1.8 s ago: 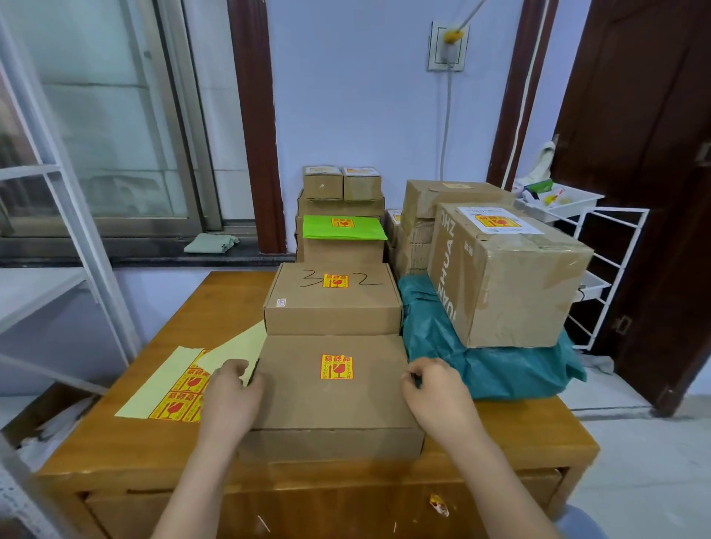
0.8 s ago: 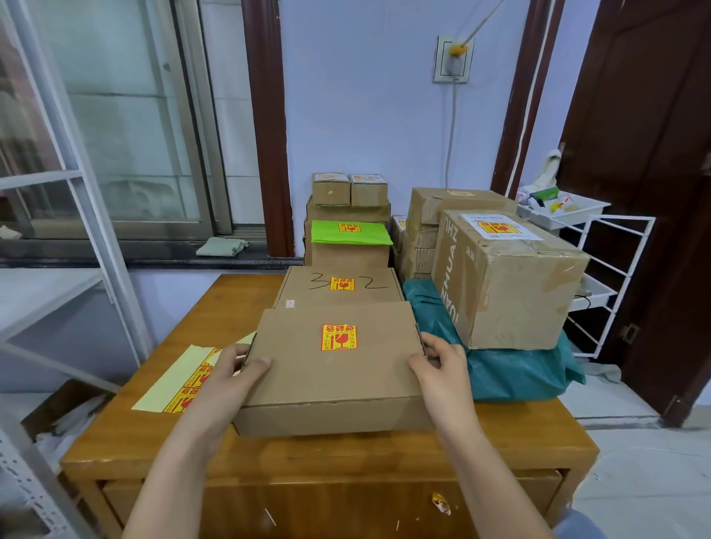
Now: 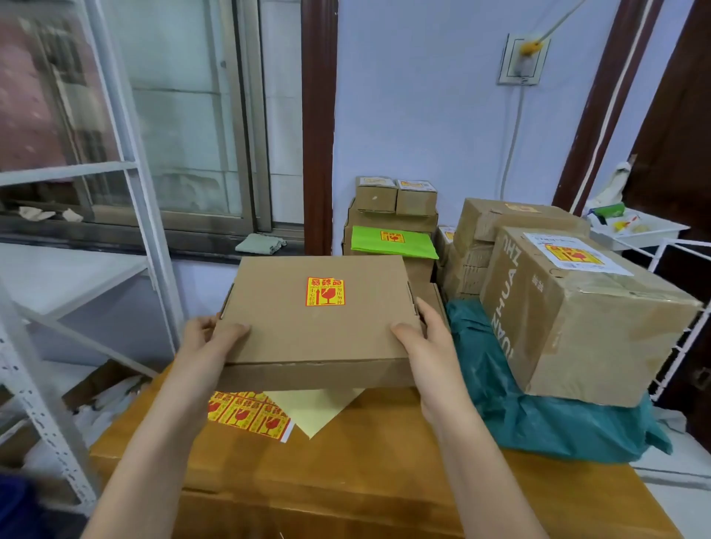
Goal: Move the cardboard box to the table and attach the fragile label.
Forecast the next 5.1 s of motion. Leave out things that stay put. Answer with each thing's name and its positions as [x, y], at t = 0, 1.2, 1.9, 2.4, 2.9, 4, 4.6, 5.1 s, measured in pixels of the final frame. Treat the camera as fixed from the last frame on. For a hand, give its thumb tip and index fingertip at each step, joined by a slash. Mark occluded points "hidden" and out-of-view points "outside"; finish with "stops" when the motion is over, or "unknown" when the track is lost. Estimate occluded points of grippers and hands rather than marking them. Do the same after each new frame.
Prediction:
plain flat cardboard box with fragile sticker: [320, 318] [271, 233] [244, 255] [257, 277] [265, 281] [293, 272] [277, 273] [277, 273]
flat cardboard box marked 3-2: [431, 300] [431, 300] [431, 300] [431, 300] [431, 300] [431, 300] [431, 300] [376, 316]
left hand: [246, 318]/[232, 315] [212, 230]/[214, 237] [190, 263]/[196, 269] [210, 274]/[211, 278] [235, 275]/[220, 285] [256, 275]/[260, 274] [297, 277]/[298, 276] [321, 302]/[312, 299]
right hand: [393, 320]/[406, 285] [319, 244]/[316, 226] [286, 265]/[301, 239] [298, 279]/[306, 267] [282, 286]/[289, 276] [253, 263]/[258, 261] [349, 273]/[350, 263] [412, 313]/[422, 304]

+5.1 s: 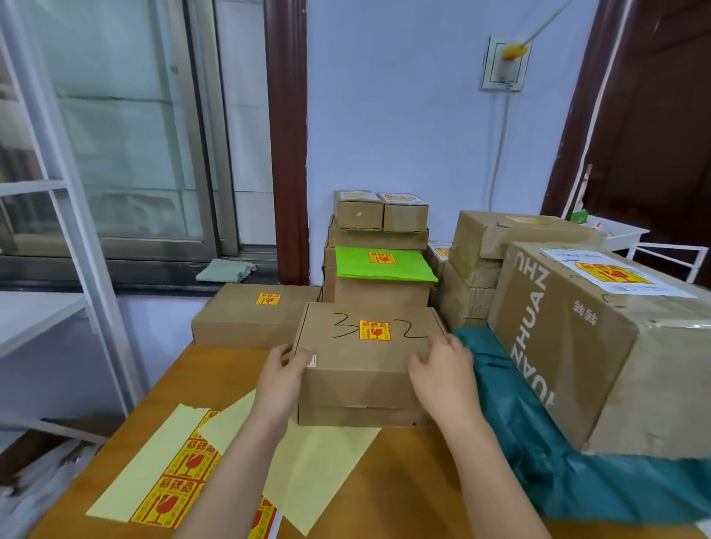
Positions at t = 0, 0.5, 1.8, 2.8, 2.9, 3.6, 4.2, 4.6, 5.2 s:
flat cardboard box marked 3-2: [370, 351] [358, 355] [251, 335] [240, 287] [247, 291] [250, 295] [253, 293] stops
left hand: [306, 344]/[293, 339] [286, 349]/[279, 343] [174, 336]/[169, 342] [171, 281]/[180, 279] [179, 285]/[186, 281] [202, 291]/[187, 285] [207, 288]/[185, 281] [220, 301]/[185, 278] [232, 307]/[189, 280]
right hand: [419, 350]/[428, 338] [422, 358]/[430, 348] [316, 334]/[347, 289] [286, 291]/[297, 270] [288, 296]/[295, 276] [297, 312]/[288, 282] [298, 308]/[302, 278] [298, 307]/[315, 282] [301, 313]/[320, 286]

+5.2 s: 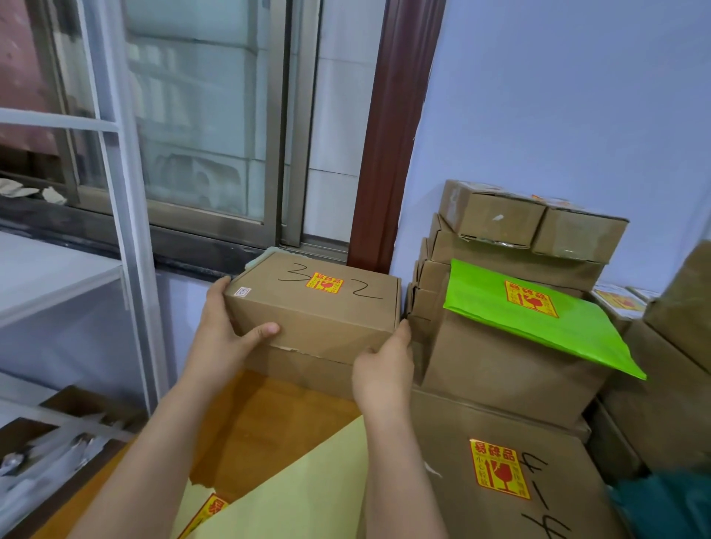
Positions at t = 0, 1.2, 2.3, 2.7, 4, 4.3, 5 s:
flat cardboard box marked 3-2: [314, 302] [307, 330] stops
flat cardboard box marked 4-4: [498, 472] [498, 472] [420, 468] [418, 458] [413, 439] [391, 359] [302, 257]
left hand: [279, 323]/[230, 274] [417, 413]/[402, 400] [377, 455]/[370, 436] [370, 431]/[366, 429] [330, 412]/[318, 374] [289, 305]/[284, 320] [175, 214]/[200, 227]
right hand: [375, 353]/[407, 315] [530, 481]/[503, 454] outside/[615, 501] outside/[605, 485] outside/[651, 483] [628, 455]/[662, 382] [449, 274]/[466, 220]

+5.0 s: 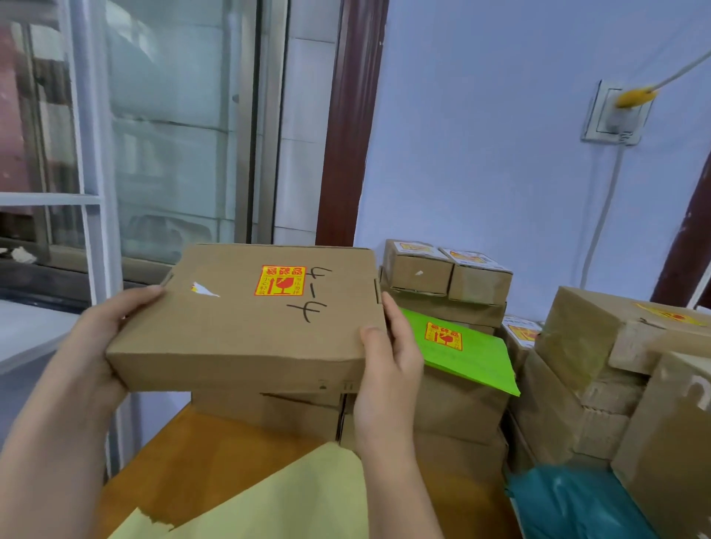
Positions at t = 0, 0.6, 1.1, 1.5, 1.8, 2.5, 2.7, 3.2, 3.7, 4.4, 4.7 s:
flat cardboard box marked 4-4: [261, 313] [261, 329] [275, 329] [281, 326] [282, 324] stops
left hand: [158, 285]/[177, 294] [169, 299]/[190, 299] [219, 326]/[205, 306] [225, 333]/[197, 312] [225, 339]/[201, 319] [223, 348]/[192, 318] [223, 346]/[191, 316] [216, 345]/[191, 325] [299, 366]/[288, 336] outside/[600, 510] outside
right hand: [361, 326]/[372, 287] [337, 326]/[334, 309] [328, 344]/[356, 311] [325, 350]/[359, 317] [322, 364]/[359, 337] [323, 364]/[351, 342] [323, 364]/[350, 343] [319, 373]/[352, 344] [353, 406]/[342, 386] outside unknown

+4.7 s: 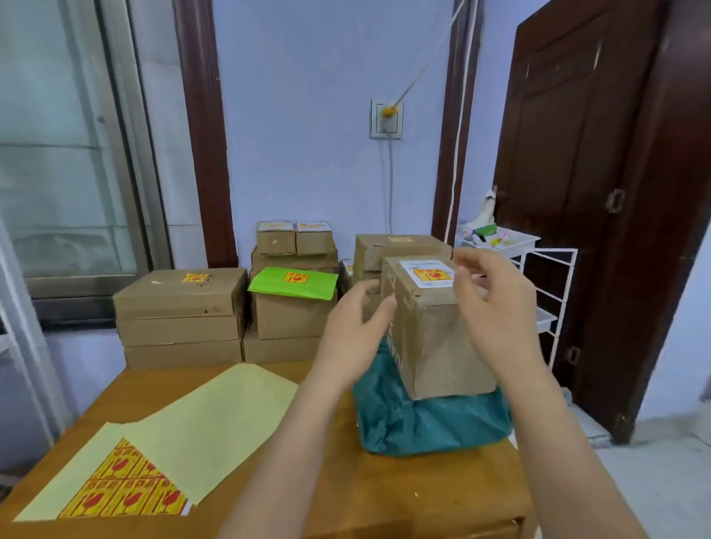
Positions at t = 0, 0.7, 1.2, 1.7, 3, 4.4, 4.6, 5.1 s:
ZHUANZHUAN printed cardboard box: [435, 325] [431, 330] [440, 337] [435, 329] [417, 327] [201, 296] [176, 284] [142, 250]
left hand: [391, 294]/[385, 278] [393, 259]/[402, 265] [402, 261]/[400, 265] [378, 264]/[374, 267] [370, 268]/[379, 280] [70, 233]/[95, 249] [46, 225]/[79, 237] [31, 190]/[56, 195]
right hand: [460, 267]/[450, 250] [485, 297]/[480, 306] [487, 301]/[483, 306] [513, 279]/[491, 283] [495, 277]/[471, 280] [267, 231]/[260, 230] [245, 224]/[229, 219] [211, 203]/[190, 204]

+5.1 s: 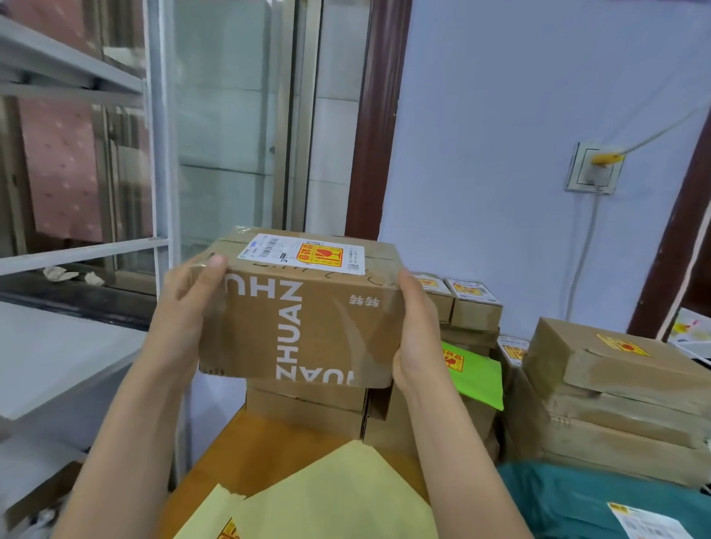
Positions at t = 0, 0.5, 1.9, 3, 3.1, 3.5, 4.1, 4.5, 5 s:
ZHUANZHUAN printed cardboard box: [302, 309] [301, 278] [331, 288] [329, 293] [329, 293] [329, 293] [329, 296] [335, 291] [338, 293]
left hand: [225, 245]/[241, 246] [231, 258]/[233, 242] [315, 325]/[309, 296] [306, 367]/[277, 321] [303, 373]/[275, 325] [284, 351]/[266, 338] [296, 334]/[295, 326] [302, 334]/[309, 314] [314, 361]/[313, 361]
right hand: [396, 270]/[371, 268] [366, 265]/[359, 248] [326, 335]/[330, 311] [338, 380]/[338, 361] [338, 383]/[336, 366] [342, 392]/[338, 374] [340, 351]/[346, 329] [339, 344]/[350, 324] [344, 363]/[339, 360]

